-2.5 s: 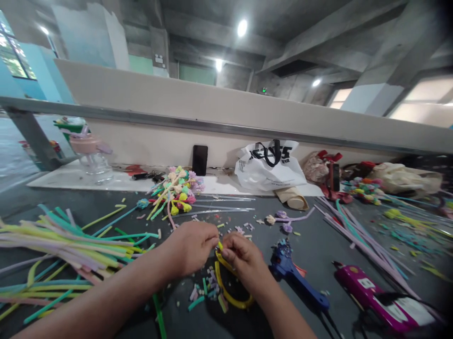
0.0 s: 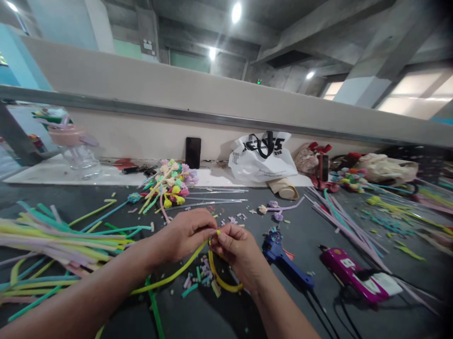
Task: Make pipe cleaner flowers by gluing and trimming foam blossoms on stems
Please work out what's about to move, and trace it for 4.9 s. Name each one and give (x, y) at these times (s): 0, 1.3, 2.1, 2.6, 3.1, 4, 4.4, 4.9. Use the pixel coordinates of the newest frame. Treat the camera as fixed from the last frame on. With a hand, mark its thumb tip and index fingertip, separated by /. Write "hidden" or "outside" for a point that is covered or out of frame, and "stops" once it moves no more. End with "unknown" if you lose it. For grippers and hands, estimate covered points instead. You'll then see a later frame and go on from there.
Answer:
yellow pipe cleaner: (212, 237) (206, 254) (211, 243) (210, 247) (209, 250) (209, 236) (208, 252) (214, 243)
left hand: (215, 230)/(217, 234) (210, 248)/(208, 248) (209, 238)/(209, 240) (205, 245)/(196, 250) (206, 242)/(200, 252) (202, 232)/(201, 241) (196, 252)/(190, 262) (212, 247)/(204, 254)
right hand: (220, 235)/(220, 240) (208, 248)/(215, 249) (211, 238)/(214, 247) (210, 244)/(213, 253) (210, 243)/(213, 251) (214, 242)/(212, 250) (212, 250)/(206, 256) (217, 237)/(214, 242)

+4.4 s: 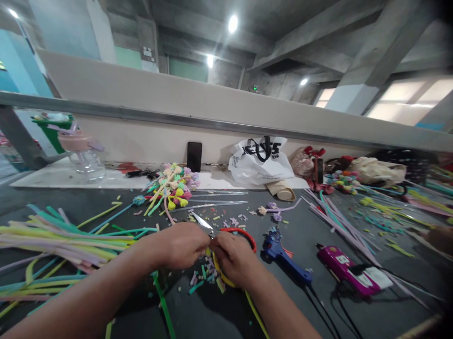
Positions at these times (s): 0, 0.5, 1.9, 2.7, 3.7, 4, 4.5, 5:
yellow pipe cleaner: (214, 250) (219, 241) (214, 235) (208, 261) (220, 240) (221, 238) (225, 238) (224, 246)
left hand: (204, 250)/(198, 259) (218, 244)/(211, 251) (211, 228)/(210, 235) (200, 288)/(201, 282) (212, 228)/(209, 237) (213, 231)/(213, 241) (220, 245)/(218, 258) (222, 253)/(220, 261)
right hand: (217, 248)/(212, 254) (222, 236)/(220, 241) (216, 235)/(212, 239) (218, 261)/(215, 264) (228, 250)/(228, 245) (228, 252)/(226, 257) (223, 244)/(226, 261) (227, 242)/(229, 249)

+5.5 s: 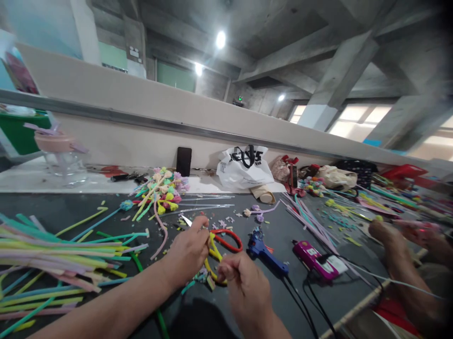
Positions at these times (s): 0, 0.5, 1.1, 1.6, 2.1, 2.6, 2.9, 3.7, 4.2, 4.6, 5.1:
yellow pipe cleaner: (212, 244) (212, 231) (202, 215) (208, 222) (213, 222) (211, 224) (211, 224) (209, 226) (210, 228) (214, 230) (211, 224)
left hand: (203, 240)/(208, 246) (216, 235)/(215, 242) (205, 220)/(207, 222) (211, 224)/(212, 227) (216, 229)/(210, 235) (211, 228)/(208, 231) (210, 232)/(209, 232) (205, 223)/(210, 219) (200, 226)/(205, 226) (200, 223)/(203, 228) (201, 216)/(204, 216)
right hand: (225, 263)/(222, 273) (253, 254)/(240, 251) (208, 219)/(205, 215) (213, 223)/(210, 222) (213, 223)/(214, 226) (213, 225)/(213, 230) (215, 226)/(214, 232) (211, 227)/(211, 233) (210, 227)/(212, 233) (218, 229)/(217, 232) (216, 227)/(216, 232)

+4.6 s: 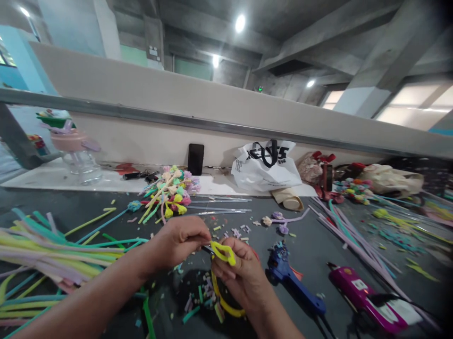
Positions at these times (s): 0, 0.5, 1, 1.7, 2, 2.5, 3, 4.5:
yellow pipe cleaner: (223, 252) (220, 244) (221, 239) (223, 236) (223, 236) (222, 244) (216, 247) (221, 258)
left hand: (207, 241)/(210, 247) (208, 232)/(212, 232) (226, 248)/(222, 249) (227, 247)/(224, 248) (223, 245)/(219, 248) (222, 249)/(217, 251) (207, 253)/(207, 257) (218, 272)/(215, 270)
right hand: (228, 254)/(227, 256) (226, 248)/(226, 253) (227, 247)/(225, 253) (229, 247)/(226, 250) (228, 247)/(226, 250) (225, 243)/(222, 246) (220, 253)/(221, 258) (225, 244)/(224, 247)

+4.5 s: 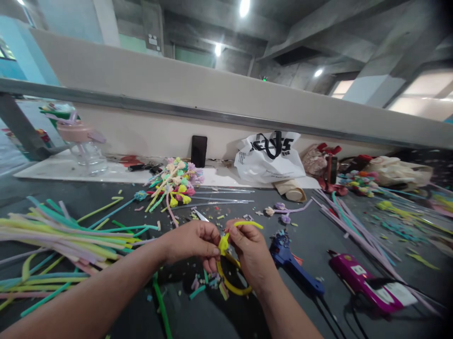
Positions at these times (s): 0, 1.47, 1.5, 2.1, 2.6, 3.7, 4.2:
yellow pipe cleaner: (225, 242) (220, 224) (220, 225) (227, 232) (233, 237) (231, 248) (228, 242)
left hand: (223, 254)/(220, 253) (216, 236)/(218, 240) (216, 237)/(219, 241) (219, 229)/(224, 230) (223, 246)/(225, 257) (226, 246)/(228, 243) (223, 240)/(227, 238)
right hand: (229, 229)/(229, 232) (219, 231)/(220, 238) (219, 231)/(220, 238) (231, 232)/(227, 235) (230, 230)/(230, 235) (225, 245)/(229, 248) (222, 239)/(227, 248)

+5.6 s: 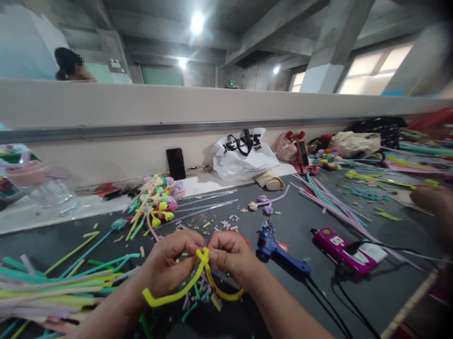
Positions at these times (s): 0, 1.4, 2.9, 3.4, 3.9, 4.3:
yellow pipe cleaner: (202, 258) (198, 248) (196, 234) (200, 231) (200, 233) (207, 236)
left hand: (199, 255)/(197, 262) (197, 243)/(194, 247) (200, 235)/(200, 236) (201, 235)/(199, 239) (199, 243)/(198, 240) (204, 246)/(204, 242)
right hand: (209, 254)/(211, 260) (207, 245)/(205, 255) (203, 236)/(209, 246) (203, 236)/(207, 239) (205, 237)/(206, 233) (211, 230)/(212, 234)

